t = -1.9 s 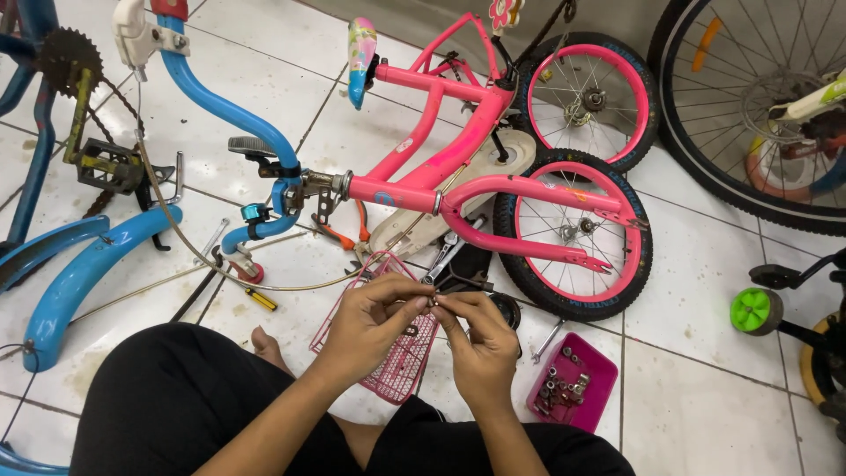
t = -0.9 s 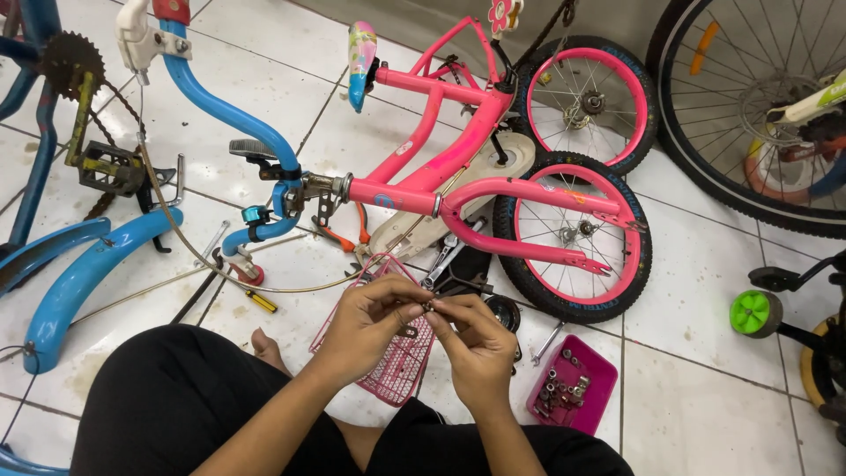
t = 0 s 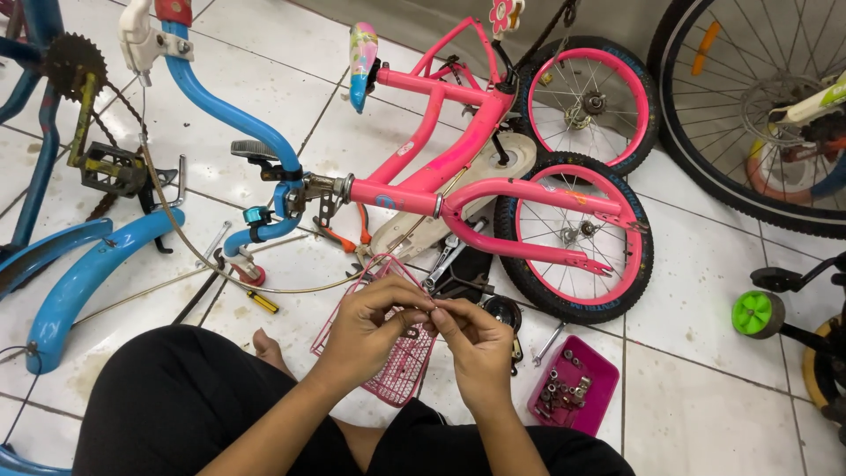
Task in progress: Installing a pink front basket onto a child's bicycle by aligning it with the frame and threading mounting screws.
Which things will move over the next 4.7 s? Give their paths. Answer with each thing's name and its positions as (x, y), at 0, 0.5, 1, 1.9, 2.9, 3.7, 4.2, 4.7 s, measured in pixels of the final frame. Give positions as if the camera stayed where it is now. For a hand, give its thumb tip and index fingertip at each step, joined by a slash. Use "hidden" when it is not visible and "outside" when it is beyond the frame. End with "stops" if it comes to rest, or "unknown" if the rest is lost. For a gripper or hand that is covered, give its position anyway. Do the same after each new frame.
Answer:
left hand: (424, 313)/(434, 308) (420, 312)/(434, 305) (419, 307)/(433, 305) (425, 308)/(434, 301) (426, 317)/(433, 307) (445, 308)/(446, 290) (487, 348)/(492, 337) (470, 338)/(479, 327)
right hand: (435, 314)/(430, 303) (439, 308)/(427, 326) (423, 322)/(416, 321) (439, 308)/(426, 322) (434, 315)/(426, 301) (447, 310)/(441, 297) (502, 312)/(502, 323) (495, 308)/(492, 324)

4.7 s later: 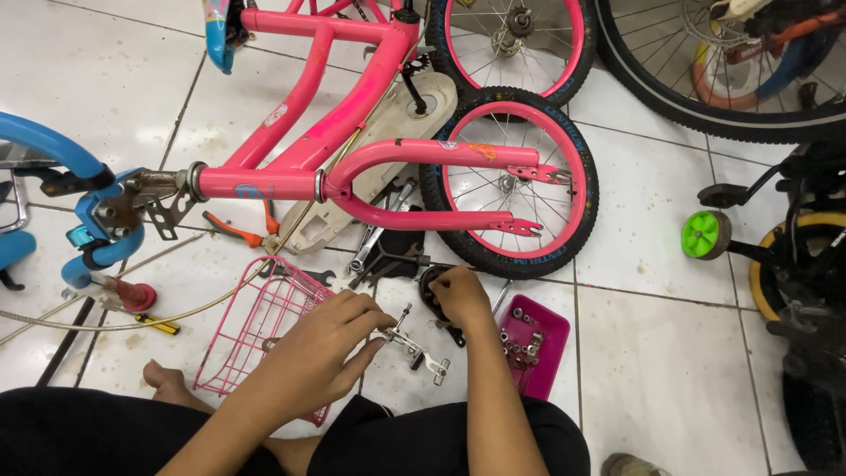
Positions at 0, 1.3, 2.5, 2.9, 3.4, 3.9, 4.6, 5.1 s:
pink wire basket: (268, 333) (268, 333) (252, 389) (172, 409) (135, 304) (153, 301) (178, 280) (169, 276)
rusty slotted metal mounting plate: (274, 345) (246, 329) (151, 278) (143, 274) (70, 222) (72, 212) (90, 210) (107, 211)
left hand: (382, 343)/(392, 327) (250, 327)/(263, 313) (186, 281)/(184, 289) (190, 280)/(181, 279) (130, 228)/(117, 237) (136, 216)/(124, 222) (132, 224)/(139, 205) (141, 225)/(150, 207)
right hand: (433, 282)/(432, 300) (280, 337)/(278, 324) (293, 454)/(314, 298) outside/(245, 254) (170, 291)/(200, 145) (131, 359)/(210, 219) (174, 304)/(230, 230) (161, 288)/(211, 218)

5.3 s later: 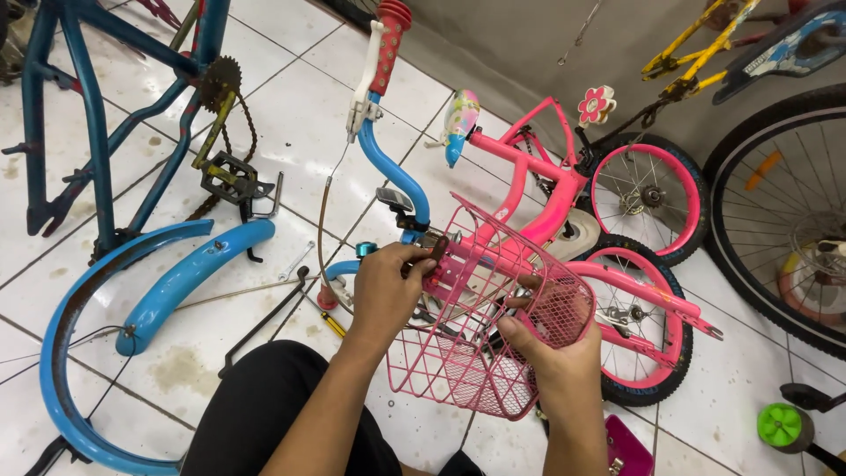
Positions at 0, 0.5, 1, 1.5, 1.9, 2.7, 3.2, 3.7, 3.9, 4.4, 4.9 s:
pink wire basket: (489, 309) (490, 305) (490, 306) (491, 303) (488, 302) (491, 297) (488, 297) (501, 297) (523, 306) (498, 302) (491, 296)
right hand: (502, 318)/(526, 285) (499, 327)/(531, 294) (494, 338)/(533, 297) (497, 339)/(533, 288) (490, 338)/(528, 287) (492, 328)/(530, 275) (486, 328)/(529, 282) (504, 333)/(540, 285) (550, 335)/(576, 321) (505, 331)/(538, 291) (494, 323)/(529, 278)

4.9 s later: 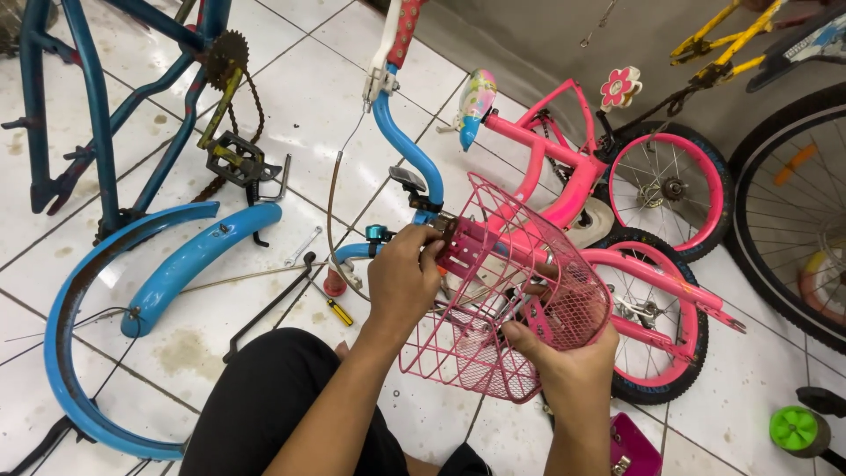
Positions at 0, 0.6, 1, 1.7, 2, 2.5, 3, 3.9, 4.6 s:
left hand: (433, 246)/(439, 239) (433, 242)/(439, 237) (442, 245)/(447, 236) (452, 247)/(447, 254) (450, 244)/(446, 231) (451, 242)/(444, 234) (450, 246)/(456, 233) (454, 246)/(446, 238) (452, 245)/(450, 231)

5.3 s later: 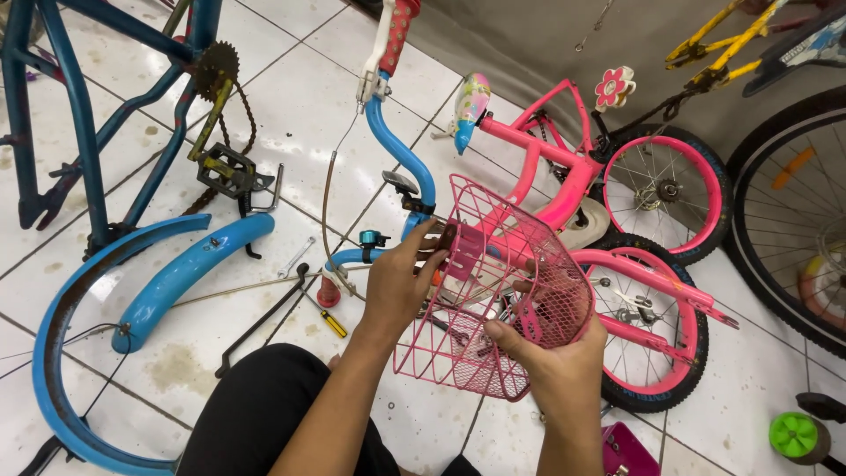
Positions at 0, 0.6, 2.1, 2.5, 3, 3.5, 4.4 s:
pink wire basket: (492, 291) (500, 290) (488, 274) (490, 294) (489, 297) (459, 268) (456, 299)
pink child's bicycle frame with blue handlebar: (547, 219) (547, 219) (539, 209) (540, 217) (549, 220) (532, 218) (525, 238)
rusty slotted metal mounting plate: (446, 241) (447, 239) (442, 228) (438, 245) (434, 252) (419, 240) hidden
left hand: (444, 255)/(436, 219) (427, 259)/(449, 228) (427, 243)/(442, 226) (411, 267)/(439, 251) (421, 269)/(435, 260) (420, 257)/(418, 249) (394, 284)/(395, 278)
right hand: (488, 319)/(528, 291) (510, 311)/(535, 279) (498, 293)/(525, 267) (500, 306)/(528, 280) (504, 302)/(527, 277) (473, 251)/(496, 246) (474, 272)/(493, 278)

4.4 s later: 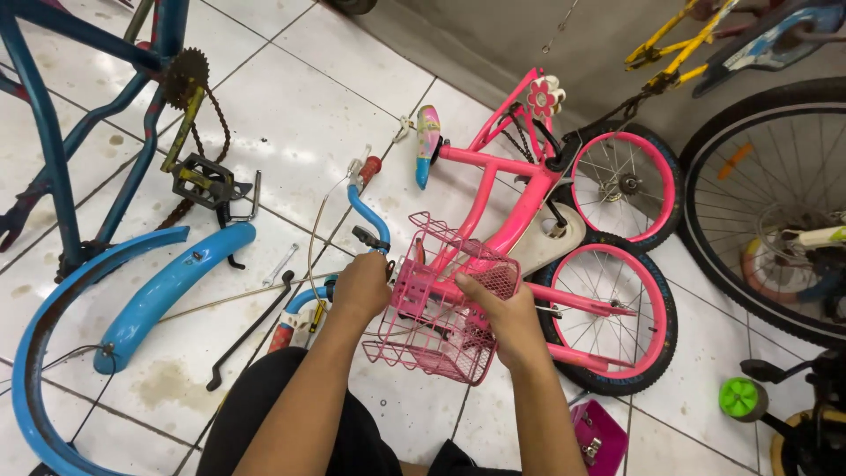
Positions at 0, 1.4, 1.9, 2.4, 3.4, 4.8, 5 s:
pink wire basket: (443, 301) (448, 320) (437, 285) (427, 276) (420, 287) (430, 297) (431, 295)
rusty slotted metal mounting plate: hidden (411, 263) (397, 255) (403, 269) (393, 265) (391, 275) (389, 276)
left hand: (381, 288)/(382, 282) (404, 274)/(406, 265) (394, 265)/(396, 259) (393, 272)/(396, 267) (388, 274)/(388, 272) (388, 282)/(389, 279) (387, 281)/(385, 280)
right hand: (459, 275)/(476, 279) (485, 272)/(465, 291) (469, 247)/(457, 264) (454, 230)/(441, 248) (450, 251)/(440, 262) (462, 262)/(452, 280) (462, 262)/(452, 281)

